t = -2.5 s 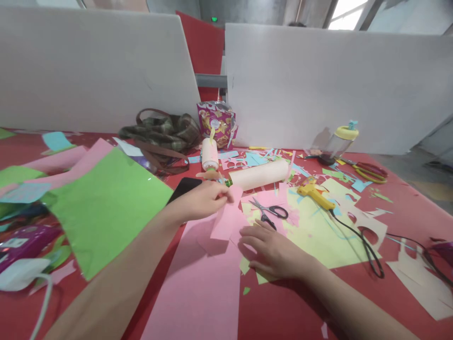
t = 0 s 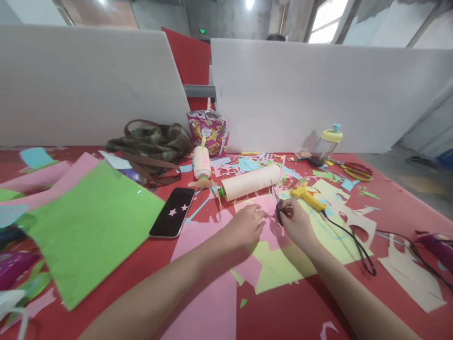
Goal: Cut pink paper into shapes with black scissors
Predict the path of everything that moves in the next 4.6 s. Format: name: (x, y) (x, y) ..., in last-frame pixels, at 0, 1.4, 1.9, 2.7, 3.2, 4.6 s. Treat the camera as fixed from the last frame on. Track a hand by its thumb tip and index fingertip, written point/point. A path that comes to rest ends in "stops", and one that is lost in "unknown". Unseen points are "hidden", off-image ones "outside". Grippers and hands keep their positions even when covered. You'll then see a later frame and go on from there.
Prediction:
black scissors: (279, 206) (275, 208) (283, 205) (290, 204) (286, 207) (258, 221)
pink paper sheet with cut edges: (268, 212) (267, 214) (265, 206) (265, 201) (266, 200) (224, 173)
left hand: (263, 221)/(268, 219) (264, 211)/(263, 205) (259, 194)/(262, 195) (251, 181)/(255, 177) (257, 192)/(257, 188) (231, 198)/(231, 176)
right hand: (280, 212)/(282, 211) (275, 213)/(278, 212) (280, 209)/(286, 208) (282, 205)/(293, 206) (275, 211)/(290, 209) (267, 228)/(266, 228)

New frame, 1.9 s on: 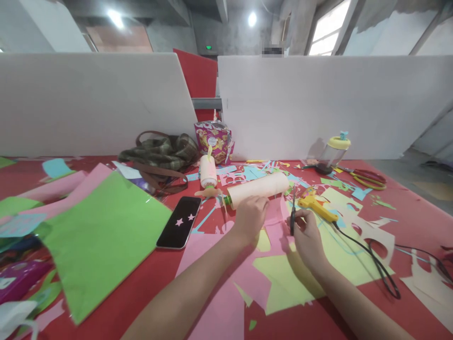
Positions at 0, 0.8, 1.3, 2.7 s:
black scissors: (292, 216) (299, 215) (295, 219) (269, 236)
pink paper sheet with cut edges: (275, 219) (275, 215) (275, 215) (235, 187)
left hand: (267, 204)/(270, 205) (258, 191)/(263, 188) (264, 202)/(264, 199) (238, 208)/(238, 186)
right hand: (289, 220)/(295, 219) (291, 217)/(302, 217) (284, 222)/(299, 220) (276, 242)/(275, 241)

